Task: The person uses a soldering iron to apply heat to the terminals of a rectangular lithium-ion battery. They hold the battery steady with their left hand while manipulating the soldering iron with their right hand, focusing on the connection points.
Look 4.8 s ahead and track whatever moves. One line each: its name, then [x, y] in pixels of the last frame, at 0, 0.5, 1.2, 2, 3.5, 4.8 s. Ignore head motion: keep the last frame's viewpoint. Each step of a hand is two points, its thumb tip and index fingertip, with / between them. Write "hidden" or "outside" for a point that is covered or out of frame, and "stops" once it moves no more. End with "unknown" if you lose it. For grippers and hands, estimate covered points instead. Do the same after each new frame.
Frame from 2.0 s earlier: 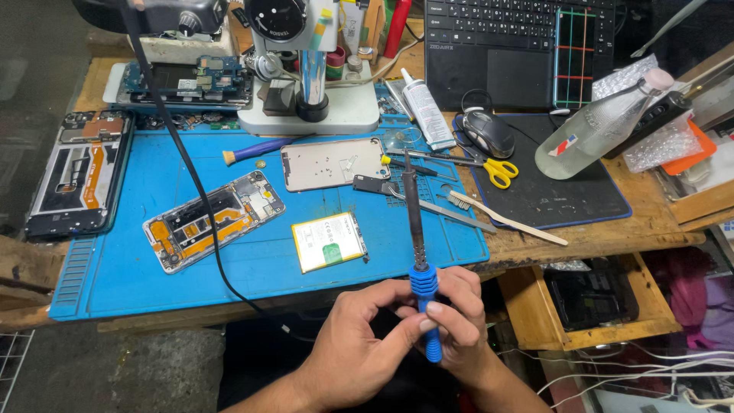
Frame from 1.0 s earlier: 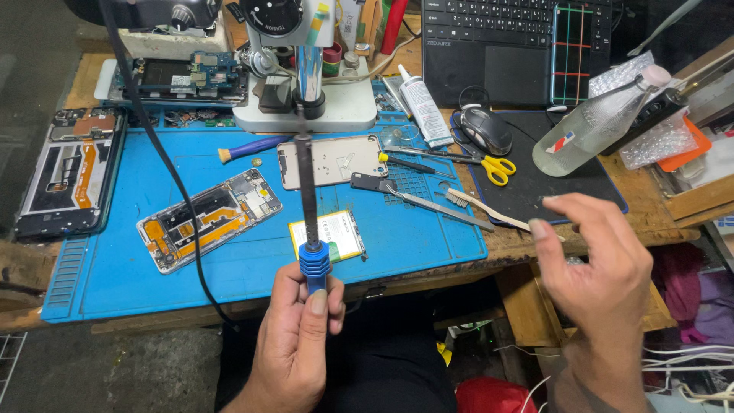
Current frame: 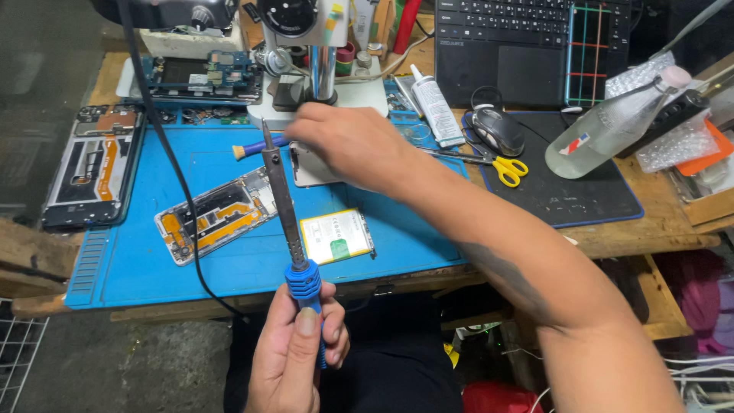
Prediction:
blue-handled soldering iron: [303, 279] [300, 257] [331, 252] [342, 261] [357, 267] [361, 266]
dark blue screwdriver with yellow cap: [263, 146] [267, 131] [409, 280] [411, 281] [431, 287] [435, 287]
left hand: [310, 312]/[331, 291] [313, 292]/[331, 271] [341, 278]/[361, 266] [346, 284]/[345, 257] [355, 289]/[352, 259] [363, 289]/[358, 258]
right hand: [310, 147]/[291, 138] [285, 144]/[277, 119] [428, 297]/[421, 274] [417, 294]/[412, 262] [414, 297]/[426, 276] [416, 296]/[428, 275]

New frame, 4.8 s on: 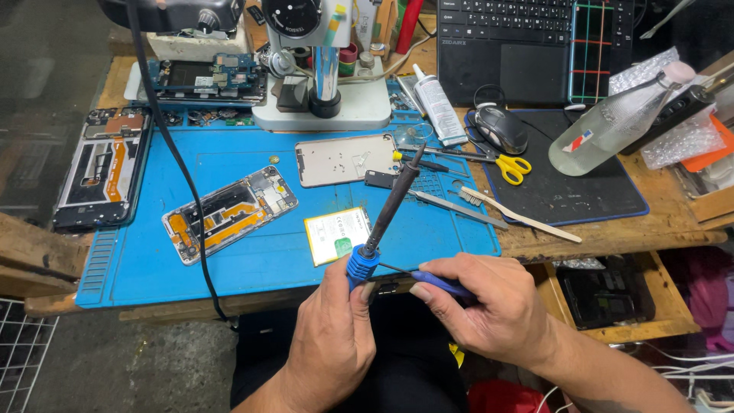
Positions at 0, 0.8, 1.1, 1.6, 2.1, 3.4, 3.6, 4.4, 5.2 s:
blue-handled soldering iron: [362, 262] [409, 238] [492, 223] [487, 220] [470, 243] [485, 233] [486, 227] [465, 249] [480, 251]
dark blue screwdriver with yellow cap: [436, 281] [500, 188] stops
white phone frame with orange flex cables: [229, 215] [229, 215] [229, 215] [229, 215] [229, 215] [227, 204] [221, 193] [221, 193] [219, 207]
left hand: [365, 285]/[359, 253] [424, 270]/[445, 250] [428, 320]/[422, 252] [192, 218]/[172, 187] [232, 231]/[210, 201] [233, 234]/[201, 154] [230, 217]/[195, 148] [189, 198]/[101, 156] [225, 204]/[227, 153]
right hand: [417, 291]/[428, 270] [423, 303]/[444, 273] [470, 282]/[480, 243] [494, 269]/[484, 241] [491, 285]/[476, 259] [519, 262]/[505, 246] [514, 253]/[512, 228] [466, 262]/[492, 252] [485, 263]/[506, 257]

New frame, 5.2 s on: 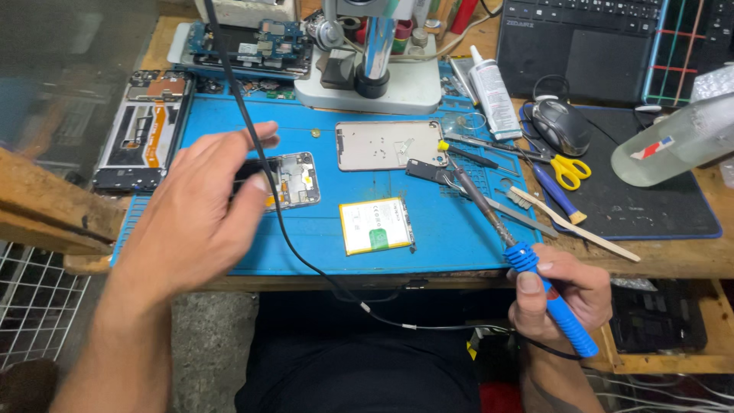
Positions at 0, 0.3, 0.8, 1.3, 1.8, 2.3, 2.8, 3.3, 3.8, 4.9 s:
blue-handled soldering iron: [521, 257] [518, 287] [515, 308] [530, 307] [546, 260] [550, 275] [556, 274] [546, 271] [545, 270] [591, 241]
left hand: [260, 183]/[265, 129] [309, 237]/[291, 174] [334, 259]/[312, 191] [358, 238]/[314, 168] [355, 222]/[248, 165] [386, 266]/[388, 200] [385, 252]/[396, 178] [386, 248]/[396, 180] [384, 249]/[395, 181] [270, 166]/[263, 159]
right hand: [526, 270]/[550, 268] [527, 304]/[546, 289] [538, 357]/[523, 329] [548, 345]/[545, 322] [573, 282]/[581, 268] [595, 280]/[587, 276] [603, 282]/[594, 275] [590, 276]/[583, 271] [589, 274]/[582, 271] [594, 282]/[607, 266]

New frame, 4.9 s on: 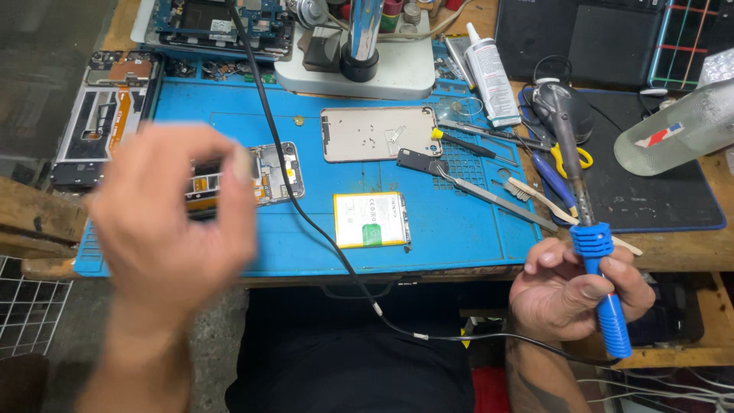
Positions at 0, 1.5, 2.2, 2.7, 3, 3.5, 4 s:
blue-handled soldering iron: [592, 240] [562, 240] [558, 238] [557, 238] [557, 241] [559, 243] [552, 237]
left hand: [239, 163]/[231, 155] [194, 82]/[186, 80] [204, 79]/[189, 66] [216, 83]/[201, 72] [202, 88]/[197, 63] [143, 135]/[136, 128] [386, 226]/[398, 208]
right hand: [595, 285]/[608, 266] [569, 286]/[585, 259] [565, 284]/[582, 258] [563, 285]/[580, 259] [563, 285]/[580, 259] [561, 287]/[579, 263] [554, 270]/[585, 250]

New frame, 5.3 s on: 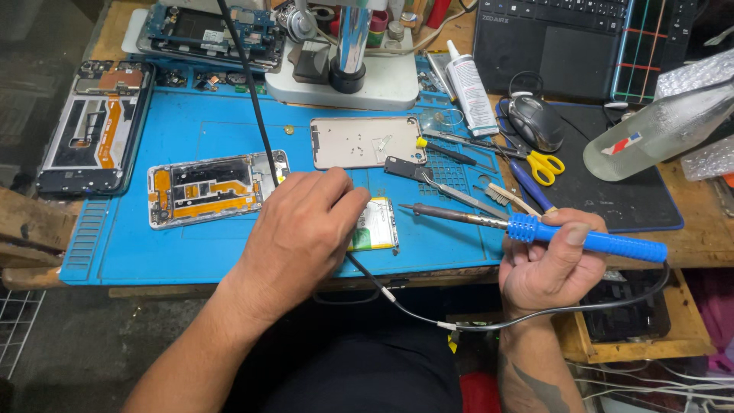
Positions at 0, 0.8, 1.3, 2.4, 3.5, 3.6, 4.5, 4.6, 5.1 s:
left hand: [351, 218]/[357, 204] [354, 217]/[365, 200] [354, 212]/[363, 196] [356, 216]/[359, 213] [356, 220]/[363, 215] [357, 220]/[364, 215] [293, 179]/[292, 173] [294, 181]/[294, 141] [339, 232]/[347, 181]
right hand: [585, 227]/[546, 228] [571, 222]/[542, 225] [574, 223]/[543, 227] [571, 224]/[540, 228] [571, 226]/[540, 229] [572, 226]/[541, 229] [573, 228]/[541, 229] stops

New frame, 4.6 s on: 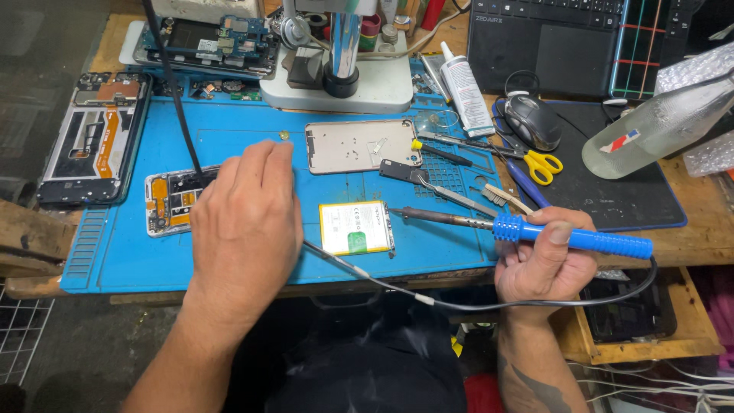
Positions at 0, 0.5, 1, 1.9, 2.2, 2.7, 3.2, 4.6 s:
blue-handled soldering iron: [508, 228] [508, 230] [513, 230] [537, 256] [533, 255] [533, 254] [534, 256] [543, 258]
left hand: [287, 186]/[285, 148] [332, 236]/[339, 186] [357, 244]/[344, 195] [358, 256]/[349, 206] [359, 256]/[350, 204] [359, 256]/[350, 206] [358, 256]/[349, 207] [356, 256]/[341, 205]
right hand: [563, 228]/[534, 227] [564, 230]/[537, 229] [575, 232]/[542, 231] [619, 268]/[566, 251] [610, 262]/[558, 249] [612, 265]/[561, 251] [613, 265]/[562, 250] [609, 273]/[567, 263]

